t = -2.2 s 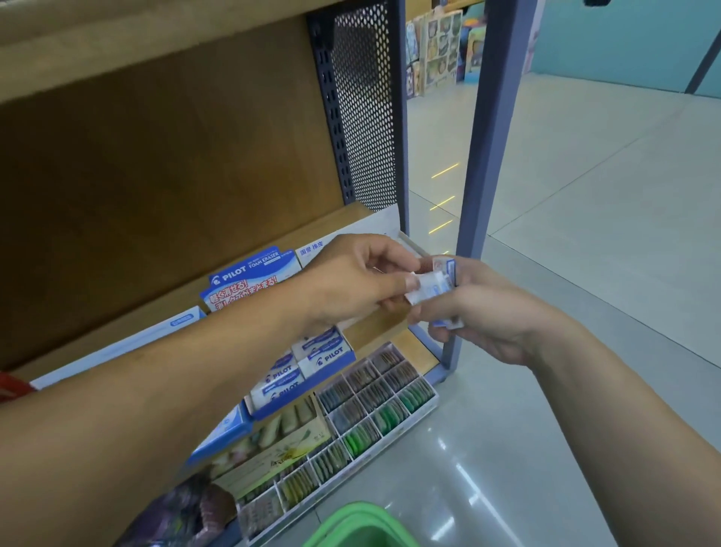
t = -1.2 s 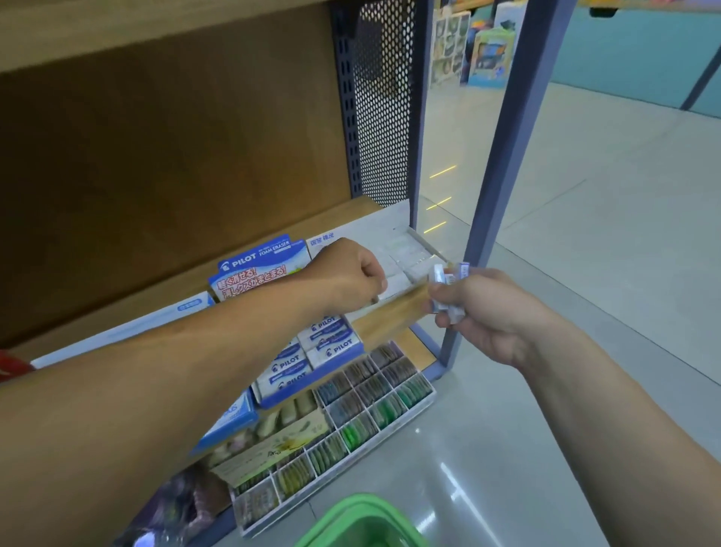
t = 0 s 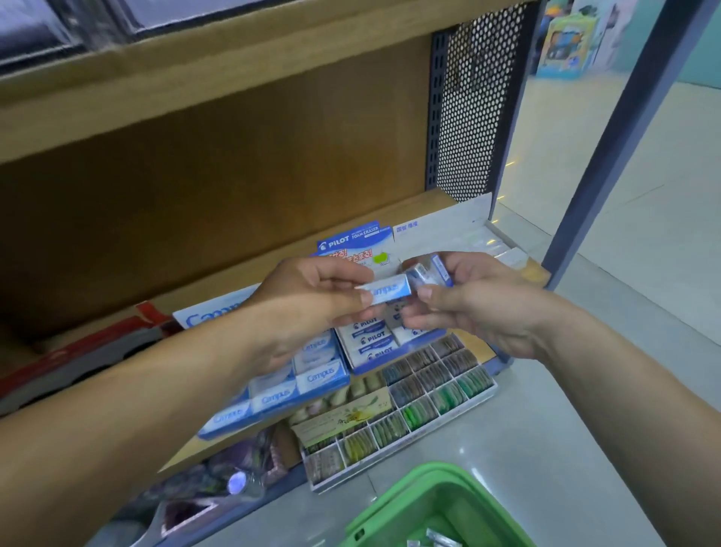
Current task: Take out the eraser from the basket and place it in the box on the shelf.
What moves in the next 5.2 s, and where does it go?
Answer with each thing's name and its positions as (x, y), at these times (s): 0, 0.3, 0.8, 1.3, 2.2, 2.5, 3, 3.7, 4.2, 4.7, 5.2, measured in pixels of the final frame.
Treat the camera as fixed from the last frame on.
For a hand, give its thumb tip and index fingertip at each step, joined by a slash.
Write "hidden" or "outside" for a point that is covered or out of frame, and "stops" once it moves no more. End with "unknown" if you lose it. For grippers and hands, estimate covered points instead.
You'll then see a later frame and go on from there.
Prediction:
blue and white Campus eraser: (385, 290) (349, 296) (296, 360) (271, 395) (267, 396) (267, 396) (267, 396) (267, 396) hidden hidden hidden
blue and white Campus eraser: hidden (427, 279) (350, 313) (326, 336) (244, 351) (226, 391) (233, 411) hidden hidden hidden hidden
blue and white Pilot eraser: (433, 274) (431, 294) (346, 325) (324, 352) (282, 329) (292, 344) (300, 351) (322, 305) (397, 290) stops
left hand: (367, 304)/(370, 284) (336, 298)/(343, 285) (281, 363)/(285, 353) (265, 388)/(271, 386) (232, 355)/(231, 334) (227, 391)/(254, 355) (239, 407)/(241, 397) (328, 313)/(319, 306) (393, 288)/(395, 285) (388, 290)/(373, 304) (386, 322)/(386, 321)
right hand: (415, 295)/(398, 280) (410, 301)/(403, 293) (323, 343)/(336, 336) (312, 377)/(307, 354) (281, 357)/(290, 333) (295, 362)/(291, 340) (309, 362)/(307, 344) (413, 308)/(416, 306) (414, 348)/(418, 304) (411, 325)/(418, 296) (420, 341)/(410, 306)

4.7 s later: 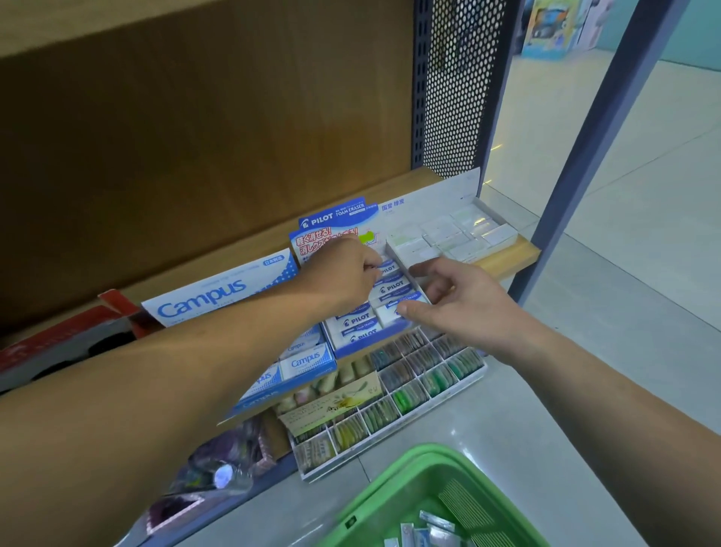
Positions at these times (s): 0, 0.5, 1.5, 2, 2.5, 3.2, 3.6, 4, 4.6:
white wrapped eraser: hidden hidden hidden hidden hidden outside outside outside (354, 546)
blue and white Campus eraser: hidden hidden hidden hidden hidden hidden outside outside (403, 540)
left hand: (375, 271)/(360, 286) (373, 303)/(374, 302) (323, 279)/(323, 296) (340, 291)/(350, 287) outside outside outside outside outside
right hand: (400, 305)/(406, 276) (409, 322)/(398, 287) (365, 329)/(385, 272) (368, 349)/(388, 287) outside outside/(432, 538) outside outside outside/(389, 540)

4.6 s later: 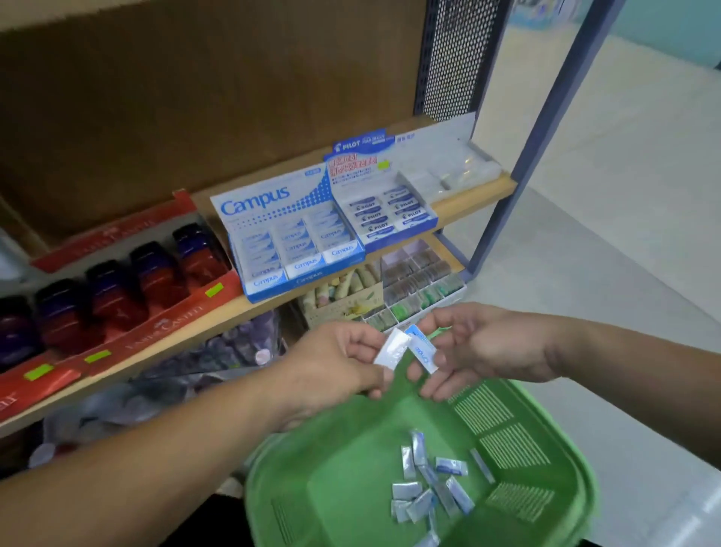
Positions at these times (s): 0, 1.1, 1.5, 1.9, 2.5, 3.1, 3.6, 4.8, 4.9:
white wrapped eraser: (392, 350) (268, 232) (295, 227) (404, 167) (437, 187) hidden hidden hidden hidden
blue and white Campus eraser: (422, 347) (333, 237) (329, 226) hidden hidden hidden hidden hidden hidden
blue and white Pilot eraser: (452, 466) (452, 466) (452, 466) (452, 466) (452, 466) (452, 466) (439, 463) (455, 449) (450, 418)
white wrapped eraser: hidden hidden hidden hidden hidden hidden hidden (410, 453) (405, 436)
blue and white Campus eraser: hidden hidden hidden hidden hidden hidden hidden (392, 414) (388, 395)
left hand: (384, 382)/(395, 361) (249, 234)/(253, 225) (279, 229)/(284, 219) (392, 167)/(391, 162) (439, 185)/(431, 183) (423, 346)/(430, 353) (430, 512)/(410, 476) (408, 429)/(410, 430) (406, 410)/(405, 412)
right hand: (433, 367)/(412, 351) (341, 228)/(341, 232) (330, 231)/(322, 225) (459, 179)/(457, 167) (460, 188)/(463, 171) (450, 377)/(450, 374) (443, 477)/(442, 451) (437, 443)/(425, 446) (433, 414)/(412, 412)

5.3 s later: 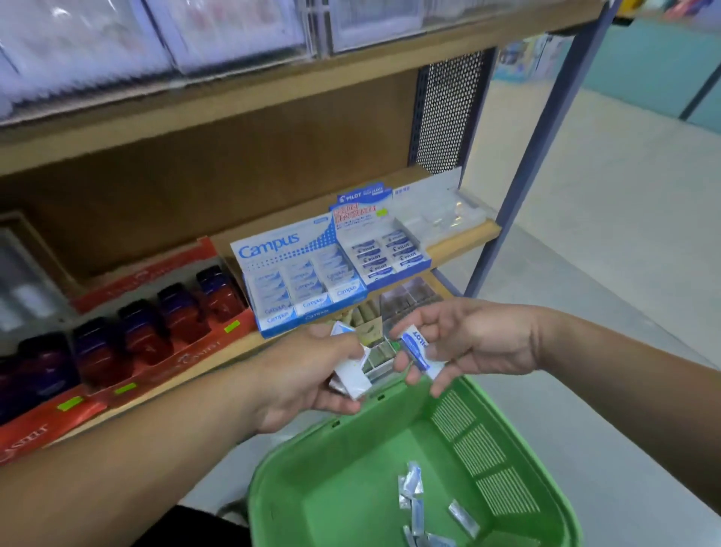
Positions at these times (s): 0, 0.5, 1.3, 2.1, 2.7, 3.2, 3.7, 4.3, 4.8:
blue and white Pilot eraser: (420, 351) (393, 224) (384, 216) hidden hidden hidden hidden hidden hidden
white wrapped eraser: (353, 377) (347, 278) (348, 256) (339, 247) (463, 209) (421, 222) hidden hidden hidden
white wrapped eraser: (345, 378) (335, 283) hidden (319, 233) (387, 229) (397, 226) (394, 223) (373, 220) (376, 230)
blue and white Campus eraser: (342, 332) (328, 247) (330, 234) (302, 231) (377, 219) (385, 218) (377, 217) (344, 213) (351, 222)
left hand: (366, 354)/(369, 352) (349, 257)/(352, 258) (350, 231)/(350, 237) (326, 222)/(325, 234) (385, 220)/(383, 221) (392, 223)/(394, 217) (384, 227)/(392, 227) (354, 223)/(362, 225) (359, 234)/(363, 232)
right hand: (426, 362)/(394, 341) (399, 237)/(404, 236) (378, 217)/(400, 213) (346, 248)/(354, 238) (465, 212)/(464, 207) (429, 217)/(424, 216) (390, 219)/(392, 223) (375, 233)/(373, 214) (383, 239)/(384, 229)

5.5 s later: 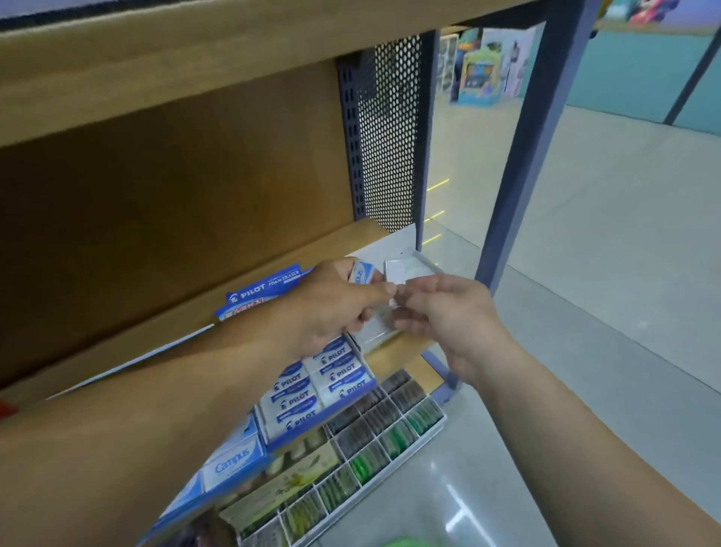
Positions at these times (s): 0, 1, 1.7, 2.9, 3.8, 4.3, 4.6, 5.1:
white wrapped eraser: (395, 274) (398, 302) hidden hidden hidden hidden hidden hidden
blue and white Campus eraser: (362, 273) (348, 303) (276, 353) (274, 349) (175, 464) (167, 476) hidden hidden
left hand: (391, 290)/(382, 285) (347, 324)/(359, 298) (266, 353)/(263, 339) (267, 352)/(268, 340) (168, 453)/(185, 444) (132, 490)/(160, 455) outside outside
right hand: (396, 294)/(402, 293) (392, 312)/(399, 292) (307, 397)/(335, 332) (301, 404)/(318, 343) (219, 486)/(223, 408) outside/(319, 540) outside outside

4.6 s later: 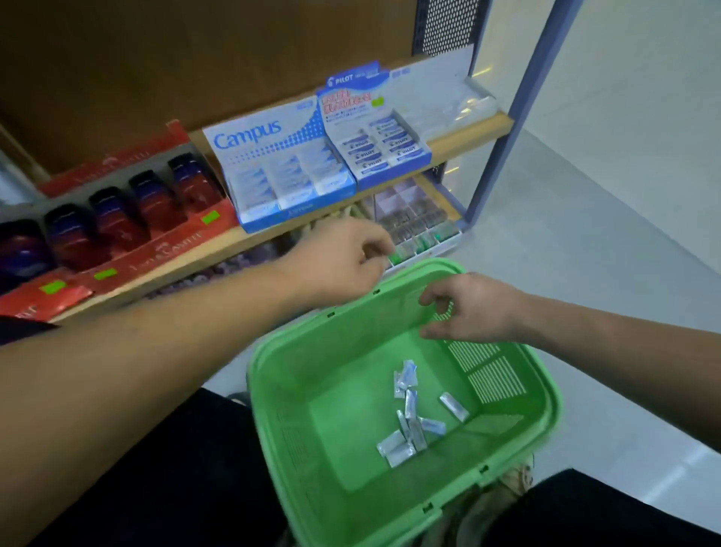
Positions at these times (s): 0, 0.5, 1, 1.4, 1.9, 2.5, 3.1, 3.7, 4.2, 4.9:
blue and white Pilot eraser: hidden hidden hidden hidden (409, 381) (389, 274) (363, 143) (372, 114) (357, 128) (358, 127)
white wrapped eraser: (400, 455) (400, 455) (402, 445) (402, 442) (396, 404) (357, 298) (312, 159) (333, 97) (338, 103) (344, 111)
small bunch of wrapped erasers: hidden hidden (424, 420) (415, 428) (415, 378) (421, 261) (405, 134) (417, 119) (415, 99) (403, 110)
left hand: (383, 260)/(390, 254) (406, 454)/(390, 442) (407, 455)/(401, 454) (410, 453)/(404, 449) (415, 397)/(411, 391) (392, 285)/(393, 288) (355, 156)/(351, 154) (355, 110)/(356, 111) (342, 126)/(348, 127) (354, 116)/(355, 108)
right hand: (418, 331)/(423, 303) (440, 433)/(448, 400) (423, 431)/(426, 414) (417, 443)/(423, 434) (415, 403)/(404, 381) (398, 281)/(392, 265) (370, 139)/(372, 144) (396, 120)/(398, 121) (395, 108)/(405, 105) (390, 124)/(391, 115)

